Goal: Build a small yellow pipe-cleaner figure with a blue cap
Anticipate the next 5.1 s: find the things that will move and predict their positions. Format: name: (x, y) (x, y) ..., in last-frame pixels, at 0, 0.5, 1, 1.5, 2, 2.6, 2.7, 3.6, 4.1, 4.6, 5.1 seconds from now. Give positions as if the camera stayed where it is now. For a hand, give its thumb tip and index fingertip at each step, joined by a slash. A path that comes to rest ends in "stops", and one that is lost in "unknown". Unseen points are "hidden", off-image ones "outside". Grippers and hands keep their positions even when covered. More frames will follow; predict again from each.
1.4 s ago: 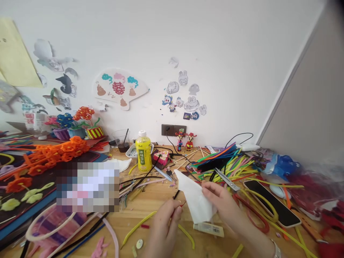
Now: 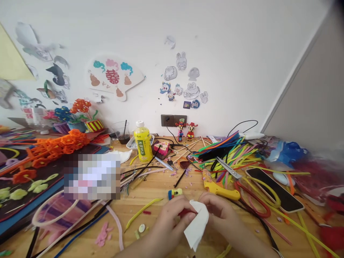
white paper tissue: (197, 224) (207, 233) (207, 223) (210, 228) (221, 223) (210, 238) (211, 239) (209, 244) (208, 245) (207, 247) (267, 155)
tiny thin red pipe-cleaner piece: hidden hidden (191, 218) (198, 227) (201, 224) (201, 227) (201, 227) (202, 237) (203, 241) (197, 221) (193, 206)
left hand: (179, 215)/(181, 222) (183, 218)/(183, 229) (184, 223)/(185, 230) (186, 221)/(184, 234) (181, 223)/(184, 233) (182, 224)/(183, 235) (182, 226)/(184, 237) (185, 231)/(184, 246) (188, 237)/(186, 247) (185, 231)/(182, 242) (173, 206)/(174, 213)
right hand: (180, 216)/(181, 218) (180, 222)/(185, 225) (181, 228)/(184, 228) (181, 228)/(182, 227) (186, 218)/(184, 219) (184, 231)/(186, 227) (184, 234)/(185, 227) (185, 240)/(184, 233) (187, 245)/(182, 239) (185, 239)/(184, 236) (247, 163)/(247, 161)

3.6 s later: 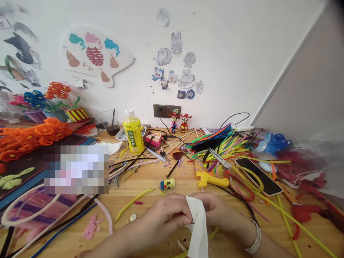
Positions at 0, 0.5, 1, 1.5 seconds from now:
white paper tissue: (198, 228) (197, 229) (197, 231) (255, 145)
tiny thin red pipe-cleaner piece: (192, 222) (193, 225) (188, 208) (184, 194)
left hand: (176, 218)/(175, 231) (178, 223)/(176, 232) (176, 218)/(173, 228) (165, 196)/(166, 201)
right hand: (176, 226)/(175, 220) (177, 231)/(173, 224) (176, 225)/(175, 222) (237, 153)/(236, 151)

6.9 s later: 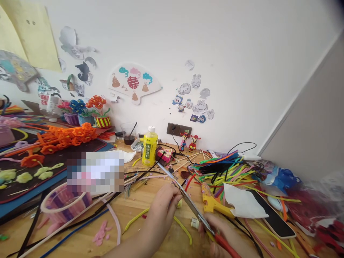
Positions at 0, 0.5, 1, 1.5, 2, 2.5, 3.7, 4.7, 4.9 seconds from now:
scissors with red and yellow handles: (196, 211) (195, 210) (218, 199) (228, 179) stops
tiny thin red pipe-cleaner piece: (182, 193) (181, 193) (181, 191) (182, 196) (184, 201) (191, 213) (193, 218) stops
left hand: (162, 197)/(164, 205) (161, 195)/(164, 203) (161, 193)/(161, 201) (160, 193)/(160, 201) (167, 202)/(167, 209) (174, 211)/(173, 219) (179, 216)/(175, 222) stops
right hand: outside/(184, 239) (184, 236)/(186, 241) (196, 204)/(199, 208) (215, 182)/(210, 179) (168, 202)/(169, 205) (178, 208)/(177, 214) (179, 213)/(180, 220) (180, 214)/(181, 223) (180, 215)/(180, 222)

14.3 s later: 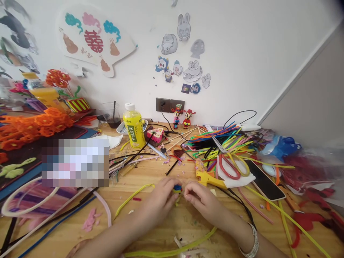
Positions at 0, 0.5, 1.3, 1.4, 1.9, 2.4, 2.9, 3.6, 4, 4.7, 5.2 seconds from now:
small yellow figure with blue cap: (177, 189) (179, 180) stops
tiny thin red pipe-cleaner piece: (183, 194) (183, 200) (185, 210) (185, 210) (184, 210) (185, 209) (185, 209) (185, 208) (183, 207) hidden hidden
left hand: (159, 196)/(168, 187) (164, 199)/(167, 205) (170, 212)/(167, 212) (170, 212)/(168, 213) (169, 212)/(168, 214) (169, 210)/(168, 212) (170, 210)/(169, 214) (167, 207)/(168, 212) (165, 207)/(169, 213) (164, 214)/(173, 221) (165, 214)/(172, 222)
right hand: (169, 196)/(169, 202) (167, 200)/(168, 203) (169, 208)/(169, 211) (170, 209)/(169, 212) (169, 208)/(171, 212) (171, 206)/(172, 210) (171, 208)/(171, 212) (169, 209)/(168, 213) (168, 208)/(169, 213) (170, 211)/(170, 218) (170, 211)/(171, 215)

